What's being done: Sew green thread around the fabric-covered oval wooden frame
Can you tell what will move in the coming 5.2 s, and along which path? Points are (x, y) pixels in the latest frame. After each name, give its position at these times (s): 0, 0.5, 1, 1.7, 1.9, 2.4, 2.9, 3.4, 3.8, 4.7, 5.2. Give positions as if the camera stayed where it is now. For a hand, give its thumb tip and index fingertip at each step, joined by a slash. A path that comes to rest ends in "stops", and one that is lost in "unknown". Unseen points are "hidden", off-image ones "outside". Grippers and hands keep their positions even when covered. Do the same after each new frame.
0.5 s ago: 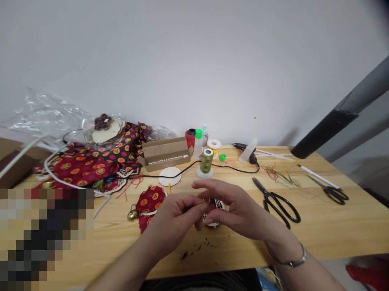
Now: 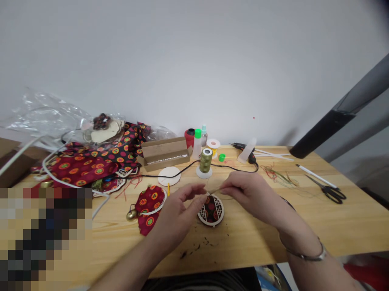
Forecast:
green thread strand: (213, 192) (241, 171) (235, 168) (211, 209) (210, 210) (205, 213) (203, 215) (210, 216) (208, 215) (206, 207) (221, 213)
left hand: (208, 197)/(208, 191) (214, 227)/(206, 190) (212, 213)/(214, 204) (212, 209)/(214, 216) (211, 210)/(215, 211) (204, 201)/(208, 206) (206, 204)/(208, 210) (212, 211)/(208, 226) (211, 214)/(202, 233) (208, 208)/(209, 218) (204, 206)/(204, 213)
right hand: (224, 187)/(222, 194) (248, 149)/(245, 153) (238, 155)/(237, 161) (216, 210)/(210, 216) (217, 213)/(211, 218) (214, 219)/(209, 228) (210, 223)/(204, 229) (211, 219)/(207, 184) (207, 215)/(197, 204) (208, 202)/(204, 207) (239, 191)/(233, 188)

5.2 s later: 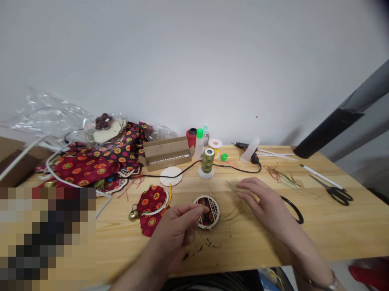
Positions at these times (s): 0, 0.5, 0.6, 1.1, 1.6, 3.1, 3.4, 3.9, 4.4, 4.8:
green thread strand: (224, 215) (225, 216) (224, 216) (223, 214) (220, 212) (201, 210) (200, 208) (220, 214) (205, 206) (203, 206)
large black scissors: (289, 206) (273, 201) (273, 201) (274, 201) (246, 238) (232, 232) (232, 231) (276, 201) stops
left hand: (206, 208)/(207, 214) (205, 203)/(206, 209) (204, 204)/(206, 209) (200, 202)/(202, 205) (200, 201)/(202, 204) (208, 211)/(215, 214) (205, 209)/(210, 214) (199, 205)/(201, 210) (200, 207)/(201, 216) (198, 206)/(200, 211)
right hand: (241, 192)/(236, 189) (277, 208)/(278, 206) (280, 209)/(277, 206) (284, 211)/(280, 202) (251, 268)/(238, 238) (223, 244)/(228, 242) (226, 245)/(236, 246) (277, 204)/(280, 211) (227, 208)/(212, 207) (214, 212)/(210, 219)

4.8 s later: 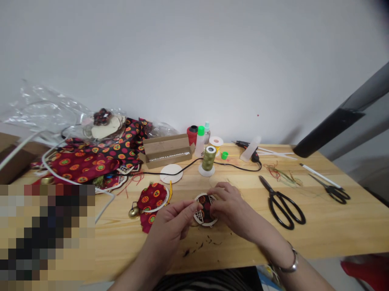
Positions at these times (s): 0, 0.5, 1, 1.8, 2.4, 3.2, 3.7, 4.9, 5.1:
green thread strand: (205, 204) (210, 200) (205, 202) (207, 205) (205, 203) (206, 202) (206, 199) (206, 216) (205, 217)
left hand: (200, 204)/(202, 209) (198, 202)/(200, 206) (203, 202)/(208, 206) (208, 211)/(213, 217) (206, 199)/(206, 213) (211, 203)/(214, 208) (211, 202)/(216, 208) (202, 200)/(201, 214) (200, 200)/(200, 213)
right hand: (215, 209)/(211, 216) (219, 196)/(218, 201) (214, 203)/(210, 210) (211, 199)/(205, 199) (206, 204)/(208, 207) (207, 202)/(203, 192) (208, 199)/(208, 205) (214, 225)/(209, 230) (210, 240)/(210, 240)

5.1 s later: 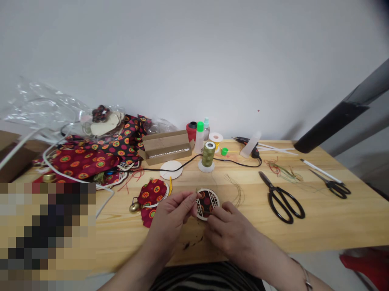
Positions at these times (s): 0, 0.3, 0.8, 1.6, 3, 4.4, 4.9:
green thread strand: (204, 212) (203, 207) (211, 179) (205, 181) (205, 182) (210, 187) (212, 182)
left hand: (199, 195)/(199, 207) (196, 193)/(199, 200) (204, 180)/(206, 179) (207, 180)/(209, 180) (209, 185)/(210, 190) (212, 190)/(215, 199) (214, 188)/(216, 196)
right hand: (209, 234)/(209, 234) (208, 230)/(209, 234) (215, 185)/(218, 192) (206, 184)/(206, 191) (206, 183)/(203, 180) (210, 187)/(214, 189) (213, 177)/(216, 179)

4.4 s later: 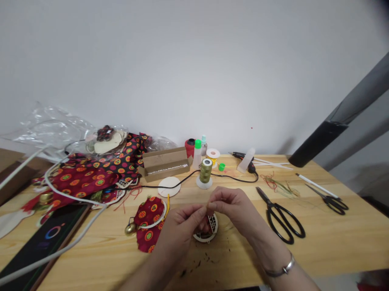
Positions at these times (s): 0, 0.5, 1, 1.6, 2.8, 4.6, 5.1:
green thread strand: (207, 206) (210, 200) (209, 200) (194, 196) (183, 199) (213, 233) (211, 228)
left hand: (209, 209)/(213, 218) (211, 207)/(213, 215) (212, 210)/(215, 217) (196, 198)/(197, 194) (165, 219)/(164, 228) (163, 255)/(165, 250) (169, 197)/(179, 189)
right hand: (208, 205)/(212, 208) (211, 195)/(213, 197) (210, 188)/(209, 189) (200, 199)/(186, 198) (200, 173)/(203, 181) (224, 206)/(228, 215) (213, 213)/(217, 221)

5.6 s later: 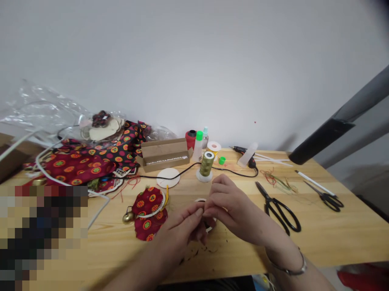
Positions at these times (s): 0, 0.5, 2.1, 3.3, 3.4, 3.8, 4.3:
green thread strand: (204, 209) (205, 214) (198, 213) stops
large black scissors: (274, 205) (274, 205) hidden (219, 241) stops
left hand: (208, 209)/(216, 216) (209, 214)/(207, 223) (199, 209)/(198, 221) (202, 216)/(209, 219) stops

